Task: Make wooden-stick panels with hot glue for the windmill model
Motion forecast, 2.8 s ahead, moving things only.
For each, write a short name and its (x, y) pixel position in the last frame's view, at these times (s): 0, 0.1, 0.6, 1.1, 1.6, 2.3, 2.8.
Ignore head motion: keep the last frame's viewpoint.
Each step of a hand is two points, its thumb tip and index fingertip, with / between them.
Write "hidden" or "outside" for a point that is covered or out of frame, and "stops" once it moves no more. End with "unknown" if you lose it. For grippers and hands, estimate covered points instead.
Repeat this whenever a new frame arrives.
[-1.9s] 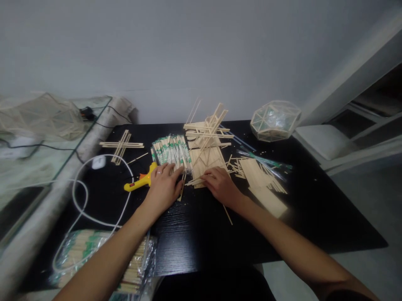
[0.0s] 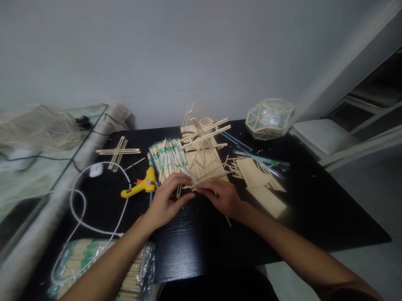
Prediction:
clear and green chopstick wrapper: (190, 183) (195, 176) (212, 180) (208, 184) (207, 189) (223, 179) (283, 154)
pair of wooden chopsticks: (190, 183) (195, 176) (210, 181) (207, 185) (206, 189) (211, 183) (205, 178)
left hand: (192, 193)/(192, 185) (187, 186)/(188, 175) (190, 191)/(193, 191) (190, 191)/(190, 197) (192, 194)/(191, 200) (193, 193)/(191, 199) (188, 186)/(183, 195)
right hand: (200, 191)/(195, 190) (208, 183)/(204, 183) (239, 166)/(236, 168) (226, 174)/(227, 182) (220, 181)/(220, 190) (242, 170)/(241, 174) (308, 151)/(308, 158)

